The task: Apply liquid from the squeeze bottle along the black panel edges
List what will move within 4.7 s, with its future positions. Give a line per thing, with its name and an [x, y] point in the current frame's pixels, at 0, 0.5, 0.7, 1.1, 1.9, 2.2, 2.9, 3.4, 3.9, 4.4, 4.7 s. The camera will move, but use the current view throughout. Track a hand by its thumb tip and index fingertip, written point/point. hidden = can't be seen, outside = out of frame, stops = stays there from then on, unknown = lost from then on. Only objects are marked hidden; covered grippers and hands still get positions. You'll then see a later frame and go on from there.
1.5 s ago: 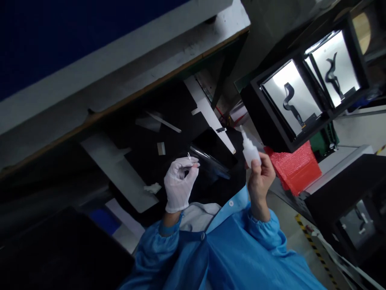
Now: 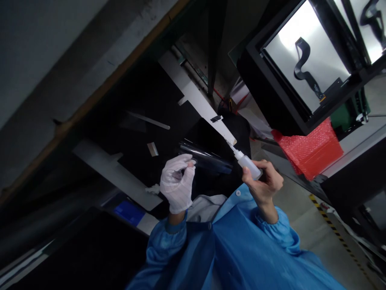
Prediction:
white squeeze bottle: [248, 165] [253, 172] [260, 169] [196, 107] [151, 95] stops
small metal razor blade: [153, 149] [153, 149] [153, 149] [153, 149] [153, 149] [152, 149] [226, 143] [227, 135] [222, 137] [212, 130] [211, 130]
left hand: [191, 161]/[188, 167] [191, 160]/[193, 158] [191, 158]/[194, 157] [191, 158]/[197, 154] [215, 165]/[207, 149] [214, 173]/[204, 146] [204, 179]/[196, 148] [196, 185]/[186, 152] [196, 188]/[182, 153] [191, 179]/[181, 147] [194, 177]/[183, 145]
right hand: [244, 165]/[245, 165] [248, 169]/[250, 171] [258, 169]/[258, 170] [190, 121]/[198, 106] [164, 142]/[166, 130] [162, 143]/[158, 138] [224, 139]/[235, 135] [224, 133]/[233, 137] [218, 135]/[232, 138] [209, 129]/[224, 134] [210, 129]/[225, 134]

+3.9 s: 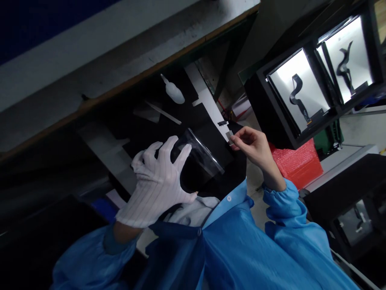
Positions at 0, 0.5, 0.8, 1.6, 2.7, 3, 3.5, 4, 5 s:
small metal razor blade: [230, 137] [221, 131] [220, 130] [224, 128] stops
left hand: [192, 186]/[186, 149] [188, 177]/[186, 143] [191, 176]/[188, 142] [192, 173]/[189, 140] [196, 173]/[192, 139] [195, 172]/[192, 139] [194, 173]/[192, 139] [194, 173]/[192, 138] [193, 169]/[192, 136]
right hand: [226, 135]/[234, 142] [217, 130]/[228, 138] [218, 130]/[228, 137] [222, 133]/[227, 138] [230, 134]/[225, 137] [231, 134]/[224, 137] [227, 133]/[224, 138] [226, 132]/[222, 137] [224, 129]/[235, 133]

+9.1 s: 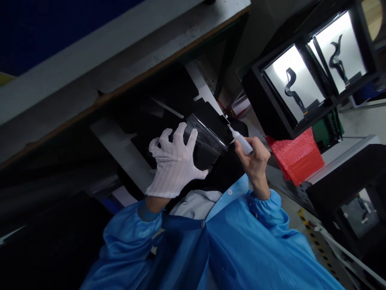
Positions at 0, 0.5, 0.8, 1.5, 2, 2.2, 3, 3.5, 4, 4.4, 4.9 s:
white squeeze bottle: [242, 143] [239, 137] [226, 102] [182, 92] stops
small metal razor blade: hidden hidden hidden [195, 99] [227, 117] stops
left hand: [206, 167]/[193, 130] [206, 165]/[194, 131] [201, 167]/[193, 131] [196, 165]/[193, 129] [198, 165]/[195, 129] [197, 165]/[195, 130] [198, 165]/[195, 131] [197, 165]/[195, 131] stops
right hand: [235, 141]/[237, 145] [233, 135]/[235, 139] [223, 111]/[224, 106] [195, 98]/[196, 86] [227, 124]/[227, 129] [227, 124]/[228, 129] [228, 125]/[225, 129] [227, 124]/[225, 130] [227, 123]/[225, 130] stops

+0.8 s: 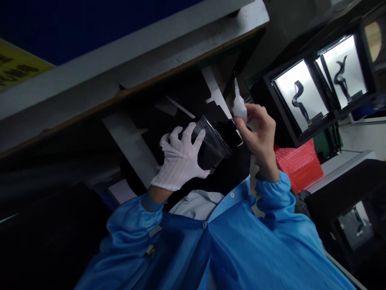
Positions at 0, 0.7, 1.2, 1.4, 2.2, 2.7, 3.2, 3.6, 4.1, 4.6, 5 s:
white squeeze bottle: [239, 107] [198, 93] stops
small metal razor blade: hidden [208, 101] [235, 122] stops
right hand: [234, 115]/[235, 110] [208, 100]/[210, 89] [234, 127]/[234, 133] [234, 128]/[234, 133] [235, 129]/[231, 133] [235, 128]/[231, 133] [234, 127]/[231, 134] [233, 127]/[232, 134] [234, 128]/[235, 133] [232, 128]/[237, 133] [232, 127]/[239, 132]

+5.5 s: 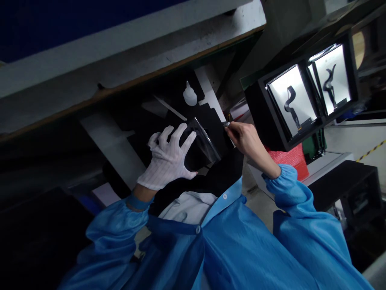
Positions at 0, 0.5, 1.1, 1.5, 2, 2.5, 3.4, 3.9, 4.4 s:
small metal razor blade: [226, 124] [226, 125] [225, 124] [225, 124] [225, 124] [225, 124] [227, 125] [175, 125] [146, 123]
left hand: [192, 169]/[194, 134] [191, 168]/[193, 134] [191, 169]/[192, 134] [191, 168]/[192, 134] [191, 169]/[191, 134] [190, 169]/[190, 133] [189, 168]/[191, 133] [194, 168]/[186, 131] [194, 166]/[185, 126]
right hand: [224, 129]/[232, 136] [224, 129]/[232, 136] [224, 129]/[229, 137] [224, 129]/[225, 136] [224, 129]/[228, 136] [224, 128]/[229, 136] [224, 128]/[233, 135] [176, 130]/[180, 139] [137, 121]/[146, 125]

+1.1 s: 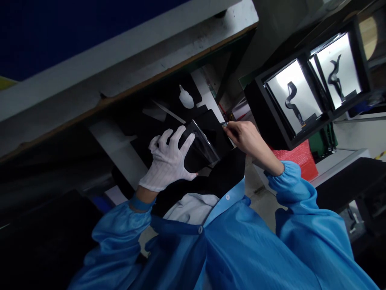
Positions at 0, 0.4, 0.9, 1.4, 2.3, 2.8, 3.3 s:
small metal razor blade: [224, 125] [224, 125] [224, 125] [225, 125] [226, 125] [174, 128] [147, 128]
left hand: [193, 170]/[192, 136] [193, 170]/[192, 136] [193, 170]/[192, 136] [193, 171]/[191, 135] [191, 170]/[191, 135] [196, 169]/[187, 133] [196, 167]/[186, 128]
right hand: [223, 129]/[229, 137] [224, 130]/[225, 136] [224, 129]/[228, 137] [224, 129]/[229, 137] [223, 128]/[232, 135] [175, 132]/[180, 141] [139, 125]/[148, 129]

